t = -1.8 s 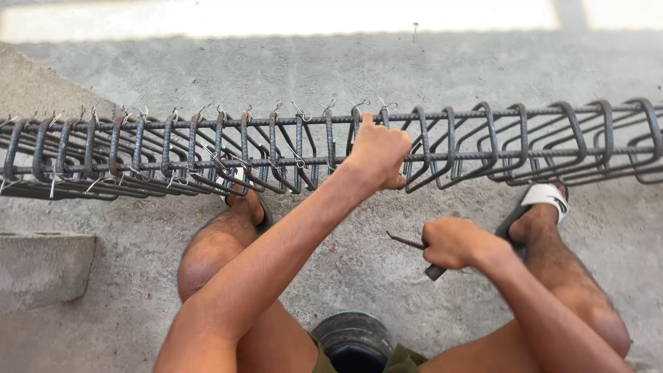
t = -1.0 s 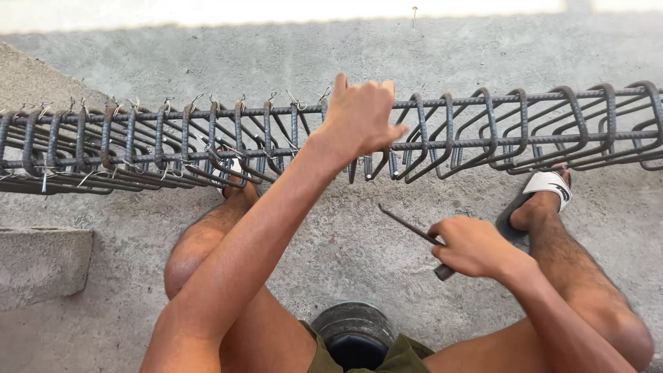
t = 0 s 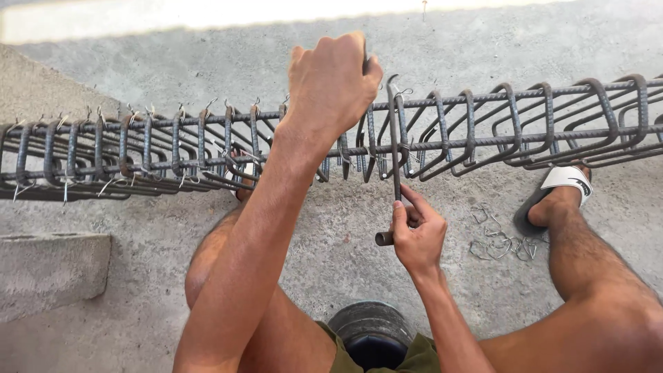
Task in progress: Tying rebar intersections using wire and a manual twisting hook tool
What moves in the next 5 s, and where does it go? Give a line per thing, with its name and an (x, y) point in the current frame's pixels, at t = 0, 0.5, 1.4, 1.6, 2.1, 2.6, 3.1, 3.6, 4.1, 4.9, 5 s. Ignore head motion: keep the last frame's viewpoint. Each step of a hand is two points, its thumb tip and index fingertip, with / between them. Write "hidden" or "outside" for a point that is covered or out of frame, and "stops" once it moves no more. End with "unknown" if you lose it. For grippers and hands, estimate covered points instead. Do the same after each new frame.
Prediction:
T-handled metal twisting hook: (396, 166) (398, 163) (443, 136) (420, 142) (426, 143) (497, 105) (543, 103) (535, 95) stops
left hand: (371, 59)/(363, 71) (371, 67)/(362, 74) (409, 127)/(402, 130) (406, 129)/(401, 133) (405, 131)/(397, 133) (434, 153)/(430, 140) (460, 249)/(464, 241) (465, 246)/(468, 245) (470, 260)/(469, 257) (444, 192)/(449, 202) (431, 184)/(436, 190)
right hand: (397, 207)/(399, 188) (402, 202)/(403, 182) (453, 174)/(448, 155) (425, 181)/(424, 163) (429, 185)/(425, 168) (500, 145)/(499, 125) (550, 140)/(539, 123) (540, 151)/(536, 121) (533, 152)/(536, 114) (502, 162)/(494, 142) (478, 179)/(459, 162)

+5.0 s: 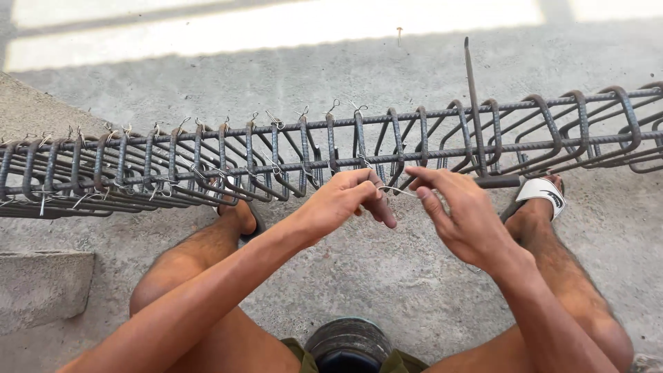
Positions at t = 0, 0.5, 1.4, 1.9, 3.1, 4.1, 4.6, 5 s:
short piece of tie wire: (395, 190) (390, 192) (380, 194) (402, 188) (397, 183) (382, 227) (381, 214) (384, 203)
left hand: (377, 193)/(382, 199) (385, 194)/(385, 203) (395, 184)/(393, 201) (403, 183)/(396, 200) (385, 167)/(388, 195) (369, 206)/(367, 228) (377, 200)/(366, 224) (382, 191)/(371, 222)
right hand: (420, 189)/(406, 172) (399, 201)/(388, 191) (381, 208)/(388, 215) (399, 198)/(400, 201) (392, 200)/(391, 199) (405, 237)/(396, 248) (389, 221)/(406, 237) (391, 206)/(414, 219)

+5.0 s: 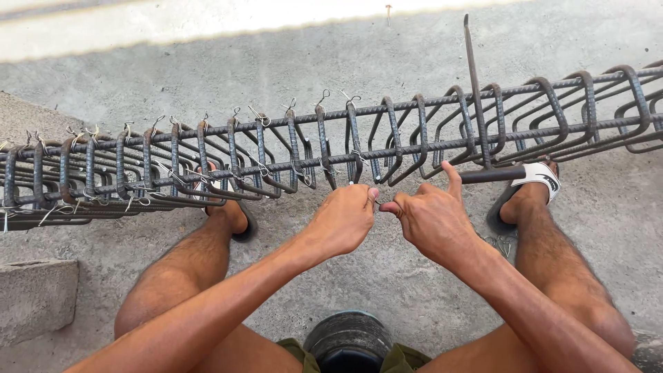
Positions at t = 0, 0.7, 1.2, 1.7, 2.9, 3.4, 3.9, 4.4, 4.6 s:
short piece of tie wire: (378, 203) (379, 185) (385, 168) (389, 168) (375, 213) (371, 191) (379, 193) (367, 221) (369, 212)
left hand: (375, 191)/(364, 224) (374, 174)/(377, 184) (366, 160)/(381, 166) (372, 157)/(382, 163) (365, 199)/(366, 210) (363, 183)/(366, 189) (362, 183)/(367, 190) (353, 205)/(355, 216) (355, 193)/(356, 204)
right hand: (385, 205)/(409, 217) (385, 189)/(409, 192) (392, 162)/(417, 173) (405, 173)/(407, 173) (387, 220)/(397, 218) (375, 188)/(401, 196) (394, 204)/(400, 193) (390, 230)/(389, 230) (383, 223)/(389, 219)

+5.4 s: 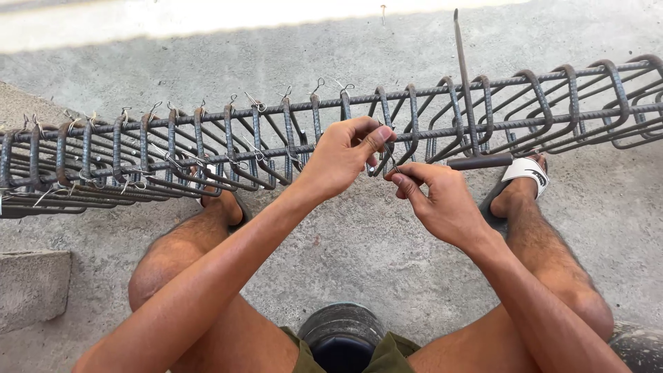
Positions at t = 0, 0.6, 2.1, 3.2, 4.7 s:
T-handled metal twisting hook: (467, 93) (464, 90) (407, 124) (438, 94) (454, 77)
short piece of tie wire: (391, 155) (366, 60) (355, 116) (358, 117) (392, 81)
left hand: (389, 130)/(390, 141) (362, 79)/(365, 111) (345, 124)/(332, 147) (346, 130)/(337, 146) (390, 86)/(381, 93)
right hand: (395, 178)/(389, 181) (474, 134)/(478, 121) (406, 177)/(408, 132) (429, 156)/(436, 108) (459, 140)/(456, 137)

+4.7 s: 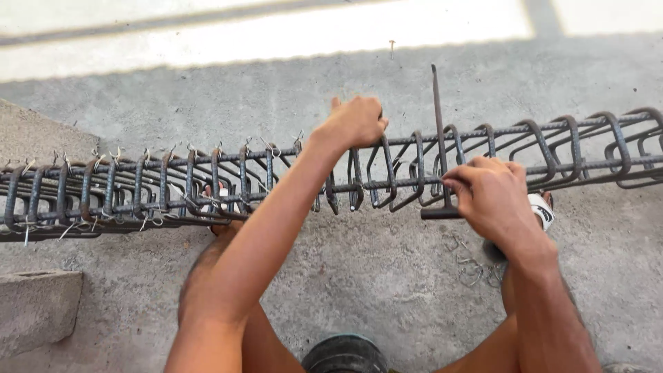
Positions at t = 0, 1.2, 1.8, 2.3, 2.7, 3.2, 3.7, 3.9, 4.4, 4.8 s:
short piece of tie wire: (383, 120) hidden hidden (399, 154) (400, 153) (409, 147) hidden hidden hidden hidden
left hand: (381, 126)/(373, 131) (376, 125)/(368, 140) (396, 119)/(396, 127) (384, 160)/(371, 146) (401, 159)/(370, 137) (410, 151)/(378, 123) (398, 138)/(386, 119) (398, 137)/(385, 118) (396, 143)/(372, 139) (391, 140)/(380, 139)
right hand: (449, 185)/(446, 181) (403, 148)/(408, 150) (417, 152)/(413, 151) (403, 155)/(408, 144) (406, 139)/(408, 136) (451, 151)/(452, 140) (446, 184)/(453, 166) (437, 185)/(449, 166) (441, 191)/(451, 162) (437, 187)/(448, 158)

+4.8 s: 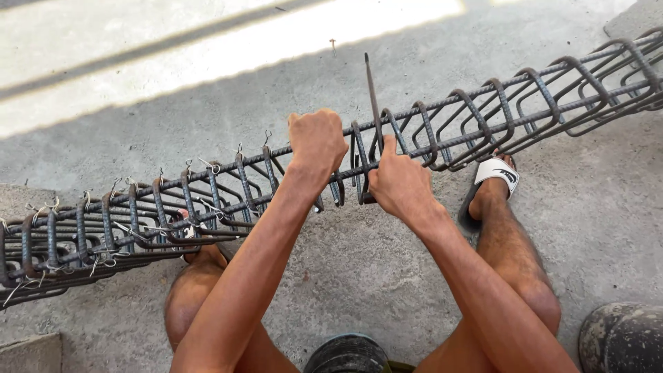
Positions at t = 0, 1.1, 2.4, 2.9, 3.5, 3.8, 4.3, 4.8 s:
T-handled metal twisting hook: (379, 133) (403, 197) (399, 207) (411, 201) (382, 225) (371, 231) (389, 210) (453, 161)
left hand: (333, 136)/(322, 136) (333, 132)/(332, 138) (323, 128)/(318, 127) (330, 126)/(318, 126) (322, 125)/(325, 133) (318, 131)/(322, 134) (328, 126)/(322, 129) (358, 141)/(322, 138)
right hand: (379, 172)/(387, 142) (443, 231)/(427, 201) (450, 279)/(416, 220) (492, 236)/(434, 217) (428, 273)/(392, 248) (422, 280)/(376, 252) (434, 257)/(389, 231) (480, 222)/(440, 177)

